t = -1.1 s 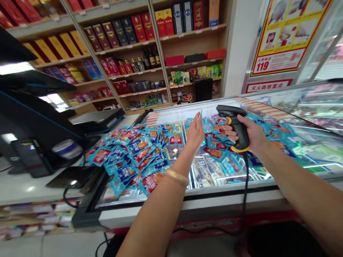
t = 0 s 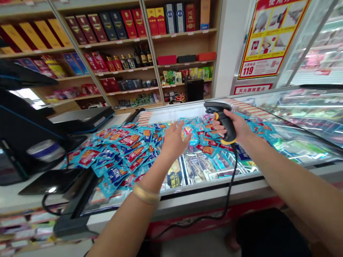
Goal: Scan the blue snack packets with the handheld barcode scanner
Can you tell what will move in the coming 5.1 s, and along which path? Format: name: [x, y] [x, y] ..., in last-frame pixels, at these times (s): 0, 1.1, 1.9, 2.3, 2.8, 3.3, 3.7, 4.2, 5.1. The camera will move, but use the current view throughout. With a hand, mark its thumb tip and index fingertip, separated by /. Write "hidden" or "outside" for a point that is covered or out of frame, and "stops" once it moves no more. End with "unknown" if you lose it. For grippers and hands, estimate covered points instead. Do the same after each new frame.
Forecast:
black and yellow barcode scanner: [225, 120] [227, 127] [220, 133] [221, 131] [187, 134] [212, 121] [227, 122] [228, 121] [221, 131]
blue snack packet: hidden [178, 123] [186, 130] [185, 129] [133, 131] hidden hidden hidden hidden
blue snack packet: hidden hidden hidden hidden hidden hidden [209, 143] [198, 139] [178, 121]
left hand: [190, 134]/[184, 122] [177, 119]/[182, 121] [184, 131]/[183, 132] [182, 131]/[183, 128] [138, 133]/[143, 130] [171, 135]/[172, 127] [214, 148]/[210, 133] [206, 144]/[205, 135] [173, 124]/[181, 122]
right hand: [220, 110]/[216, 117] [223, 118]/[219, 123] [215, 126]/[212, 132] [216, 124]/[214, 129] [182, 125]/[180, 131] [208, 112]/[204, 118] [224, 113]/[221, 119] [225, 112]/[221, 118] [215, 123]/[214, 130]

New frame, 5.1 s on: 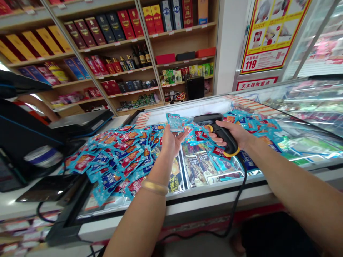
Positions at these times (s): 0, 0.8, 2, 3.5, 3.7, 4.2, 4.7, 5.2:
black and yellow barcode scanner: [220, 131] [221, 131] [202, 125] [220, 128] [219, 128] [213, 127] [171, 138] [214, 122]
blue snack packet: hidden hidden hidden [182, 125] [184, 126] [173, 116] [120, 137] hidden
left hand: [170, 125]/[178, 123] [169, 124]/[177, 121] [174, 133]/[168, 120] [179, 123]/[183, 125] [181, 124]/[185, 126] [172, 119]/[174, 116] [130, 137]/[129, 133] [186, 133]/[181, 120]
right hand: [213, 123]/[212, 130] [214, 122]/[211, 128] [196, 115]/[193, 121] [214, 119]/[212, 125] [214, 120]/[212, 126] [209, 118]/[206, 125] [165, 128]/[163, 136] [210, 113]/[206, 118]

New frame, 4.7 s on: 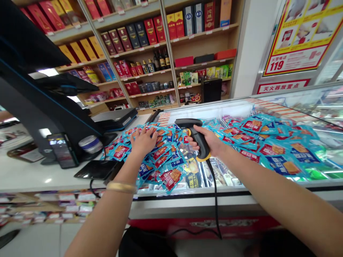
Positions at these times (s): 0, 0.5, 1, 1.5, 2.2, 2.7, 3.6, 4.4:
black and yellow barcode scanner: [197, 136] [240, 124] [255, 121] [250, 127] [246, 135] [242, 133] [245, 126] [269, 126]
blue snack packet: hidden hidden [230, 132] [206, 127] [199, 123] [197, 123] hidden hidden
left hand: [156, 133]/[154, 129] [209, 133]/[204, 120] [234, 135]/[227, 127] [200, 124]/[208, 125] [192, 121]/[201, 120] [201, 123]/[197, 118] [218, 135]/[211, 126] [206, 120]/[212, 119]
right hand: [192, 127]/[189, 133] [236, 114]/[232, 119] [253, 112]/[249, 116] [245, 117]/[241, 122] [237, 126]/[237, 134] [237, 123]/[234, 129] [239, 116]/[236, 122] [264, 115]/[259, 121]

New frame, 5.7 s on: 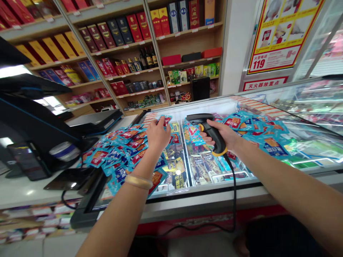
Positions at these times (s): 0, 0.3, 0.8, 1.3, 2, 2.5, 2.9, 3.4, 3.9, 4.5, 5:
black and yellow barcode scanner: [211, 131] [198, 136] [247, 122] [250, 123] [248, 130] [246, 132] [241, 129] [201, 134] [246, 121] [251, 124] [248, 133]
blue snack packet: [164, 121] [153, 136] hidden hidden hidden hidden hidden hidden hidden hidden hidden
blue snack packet: hidden hidden [226, 139] [227, 137] [200, 122] [198, 121] [191, 116] [156, 135] hidden hidden hidden
blue snack packet: hidden hidden hidden hidden [225, 142] [225, 142] [225, 142] [225, 142] [225, 142] [218, 139] [198, 124]
left hand: [168, 125]/[165, 118] [166, 140]/[166, 136] [213, 137]/[207, 126] [232, 144]/[227, 134] [193, 123]/[203, 118] [191, 123]/[202, 117] [189, 117]/[190, 115] [165, 137]/[161, 133] [211, 137]/[203, 127] [222, 143]/[218, 133] [190, 123]/[199, 120]
right hand: [205, 122]/[203, 128] [191, 127]/[189, 133] [242, 111]/[237, 119] [245, 114]/[241, 119] [241, 121]/[237, 128] [237, 125]/[235, 131] [235, 119]/[232, 125] [195, 125]/[194, 131] [241, 111]/[237, 117] [246, 115]/[242, 120] [240, 125]/[237, 131]

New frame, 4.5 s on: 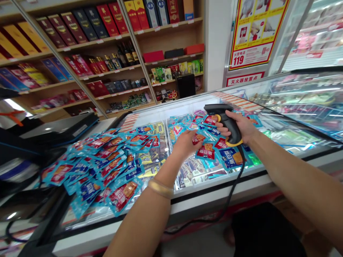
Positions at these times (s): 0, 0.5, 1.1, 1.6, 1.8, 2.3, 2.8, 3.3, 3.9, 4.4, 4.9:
black and yellow barcode scanner: [228, 121] [225, 131] [224, 129] [205, 128] [182, 133] [208, 120] [220, 121] [218, 126] [217, 127] [197, 127] [183, 131]
blue snack packet: [198, 139] [176, 124] [183, 126] [153, 124] [125, 138] hidden hidden hidden hidden hidden hidden
blue snack packet: hidden [192, 139] [192, 139] [192, 139] [192, 139] [192, 139] [193, 137] [174, 128] [176, 128] [147, 120] hidden
left hand: [202, 142]/[199, 132] [170, 124]/[179, 120] [178, 123]/[185, 123] [156, 127]/[155, 119] [138, 138]/[139, 135] [171, 136]/[164, 126] [194, 142]/[190, 135] [169, 127]/[172, 124] [172, 126]/[175, 124] [149, 125]/[151, 119] [138, 137]/[136, 129]
right hand: [222, 113]/[219, 117] [217, 123]/[215, 130] [217, 120]/[215, 127] [198, 117]/[196, 125] [177, 123]/[174, 131] [204, 110]/[199, 115] [215, 111]/[212, 117] [212, 115]/[208, 121] [210, 117]/[208, 124] [193, 116]/[189, 123] [177, 120]/[175, 128]

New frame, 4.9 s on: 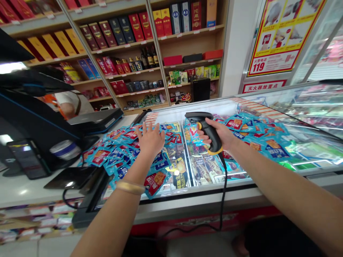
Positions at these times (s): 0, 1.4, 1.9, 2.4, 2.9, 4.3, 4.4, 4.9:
black and yellow barcode scanner: [208, 130] [255, 125] [250, 131] [249, 127] [207, 129] [297, 122] [288, 126] [269, 135]
blue snack packet: hidden [203, 128] [206, 128] [202, 126] [149, 130] hidden hidden hidden
blue snack packet with navy label: hidden hidden hidden hidden hidden [255, 145] [249, 145] [226, 145]
left hand: [163, 132]/[161, 125] [198, 125]/[202, 125] [199, 125]/[202, 126] [199, 123]/[201, 123] [158, 132]/[159, 130] [261, 153]/[265, 142] [255, 153]/[259, 142] [229, 152]/[235, 139]
right hand: [203, 119]/[200, 126] [249, 115]/[244, 122] [244, 121]/[240, 126] [245, 116]/[241, 123] [202, 119]/[198, 125] [293, 116]/[286, 118] [283, 118]/[279, 122] [262, 125]/[259, 130]

